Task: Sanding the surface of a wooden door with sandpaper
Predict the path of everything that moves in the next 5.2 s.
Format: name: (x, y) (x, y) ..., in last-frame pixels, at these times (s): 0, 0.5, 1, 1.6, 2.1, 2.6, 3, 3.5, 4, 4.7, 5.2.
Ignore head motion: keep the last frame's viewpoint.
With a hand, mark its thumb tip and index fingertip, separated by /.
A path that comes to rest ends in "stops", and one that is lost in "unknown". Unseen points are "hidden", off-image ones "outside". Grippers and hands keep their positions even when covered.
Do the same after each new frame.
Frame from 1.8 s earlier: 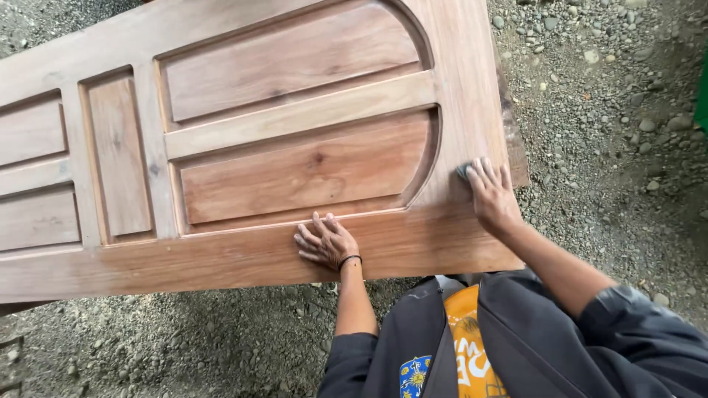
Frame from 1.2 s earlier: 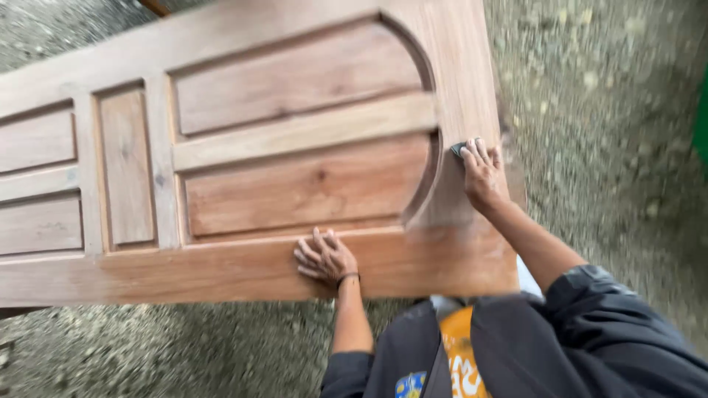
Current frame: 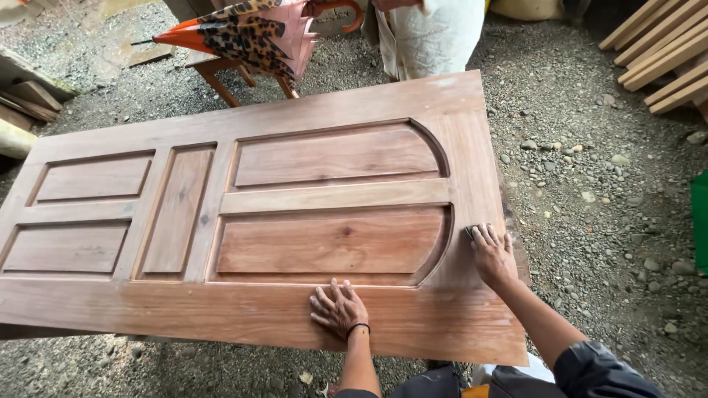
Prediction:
dark folded sandpaper: (471, 232) (472, 235) (479, 287) (483, 294) (485, 287) (486, 292) (481, 255) (483, 257) (487, 261) (483, 205) (489, 204)
right hand: (473, 244)/(473, 230) (476, 249)/(475, 232) (488, 305)/(484, 285) (498, 311)/(488, 290) (498, 304)/(488, 284) (496, 308)/(491, 291) (486, 268)/(483, 253) (493, 268)/(488, 252) (496, 272)/(490, 254) (489, 216)/(485, 204) (497, 214)/(489, 201)

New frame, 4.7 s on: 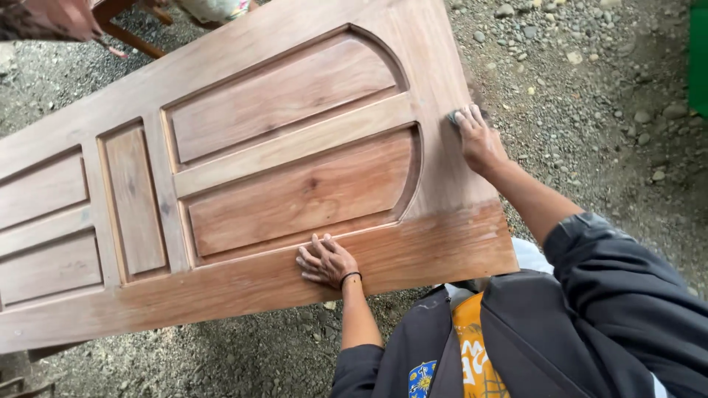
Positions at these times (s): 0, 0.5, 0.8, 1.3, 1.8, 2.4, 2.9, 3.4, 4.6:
dark folded sandpaper: (455, 118) (461, 115) (464, 135) (470, 207) (468, 201) (449, 179) (429, 178) (420, 167) (443, 166)
right hand: (463, 130)/(458, 116) (472, 125)/(462, 112) (476, 148)/(467, 133) (486, 223)/(475, 206) (480, 217)/(472, 199) (462, 193)/(451, 173) (437, 194)/(433, 175) (428, 181)/(423, 163) (449, 183)/(444, 159)

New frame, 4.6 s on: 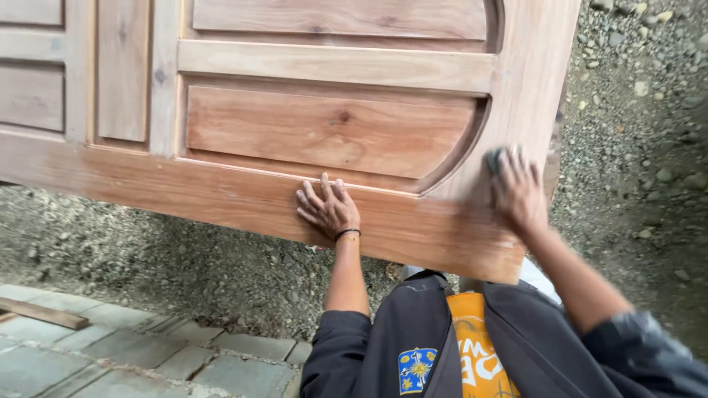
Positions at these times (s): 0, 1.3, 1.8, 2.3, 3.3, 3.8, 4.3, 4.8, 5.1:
dark folded sandpaper: (493, 161) (537, 107) (542, 109) (496, 156) (494, 224) (529, 234) (532, 156) (518, 158) (531, 233)
left hand: (340, 183)/(324, 176) (525, 104)/(493, 93) (514, 180)/(482, 163) (465, 248)/(426, 263) (429, 385)/(422, 389) (433, 397)/(425, 391) (465, 390)/(460, 386) (555, 358)/(547, 358) (550, 385)/(542, 382)
right hand: (491, 181)/(498, 153) (547, 130)/(535, 107) (554, 128)/(540, 107) (514, 170)/(494, 155) (507, 239)/(489, 218) (550, 247)/(518, 235) (551, 165)/(533, 146) (540, 158)/(517, 157) (554, 235)/(533, 233)

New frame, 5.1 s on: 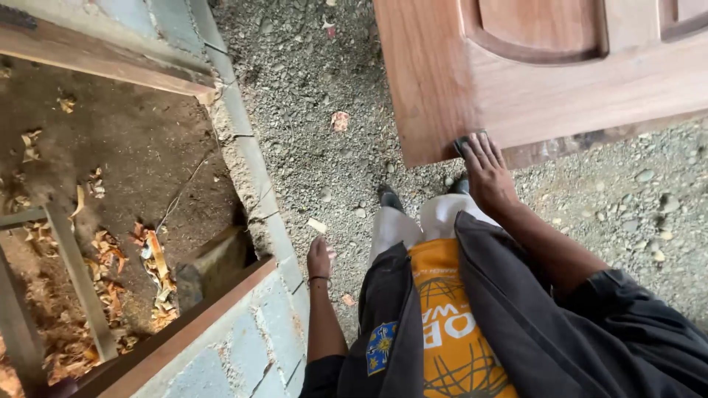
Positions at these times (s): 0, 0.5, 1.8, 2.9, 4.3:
dark folded sandpaper: (462, 145) (451, 136) (438, 94) (434, 148) (429, 116)
left hand: (323, 237)/(320, 236) (319, 253)/(318, 252) (320, 245)/(324, 245) (310, 259)/(317, 258) (308, 240)/(314, 242)
right hand: (467, 165)/(463, 145) (459, 156)/(453, 139) (445, 110)/(431, 89) (446, 171)/(434, 147) (434, 135)/(427, 113)

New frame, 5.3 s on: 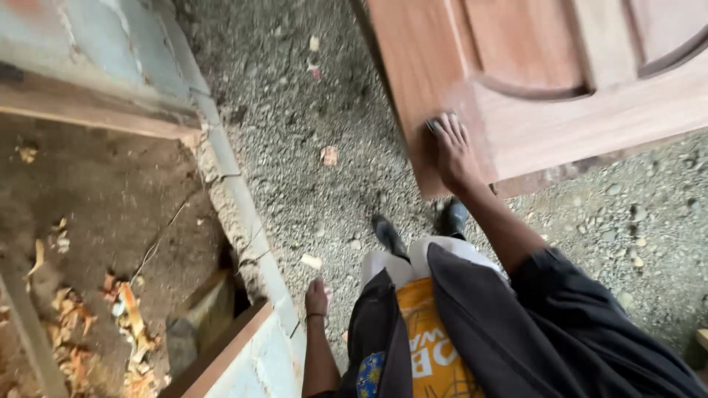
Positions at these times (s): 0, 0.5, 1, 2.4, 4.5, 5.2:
dark folded sandpaper: (435, 125) (426, 123) (419, 133) (398, 131) (463, 170) (445, 90)
left hand: (319, 277)/(321, 277) (321, 286)/(322, 285) (320, 290)/(324, 288) (320, 294)/(321, 295) unknown
right hand: (443, 145)/(435, 122) (435, 146)/(425, 123) (409, 150)/(410, 135) (404, 154)/(396, 130) (471, 193)/(461, 165) (450, 112)/(444, 95)

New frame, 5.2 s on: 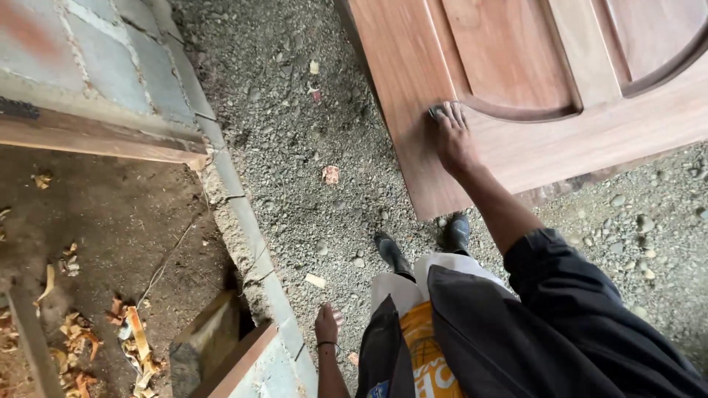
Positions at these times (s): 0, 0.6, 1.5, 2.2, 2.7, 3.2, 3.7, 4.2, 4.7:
dark folded sandpaper: (437, 113) (397, 136) (378, 117) (360, 80) (346, 34) (362, 36) (385, 98) (365, 59) outside
left hand: (327, 305)/(332, 302) (320, 308)/(323, 304) (301, 307)/(305, 306) (246, 224)/(252, 227) (228, 175)/(233, 180) (221, 150)/(230, 158) (216, 127)/(221, 144) (239, 101)/(246, 115) (229, 72)/(232, 87)
right hand: (444, 134)/(437, 118) (403, 153)/(394, 142) (376, 133)/(371, 118) (373, 108)/(362, 86) (347, 55)/(345, 41) (365, 59)/(360, 37) (389, 122)/(378, 98) (361, 76)/(363, 55) (350, 12)/outside

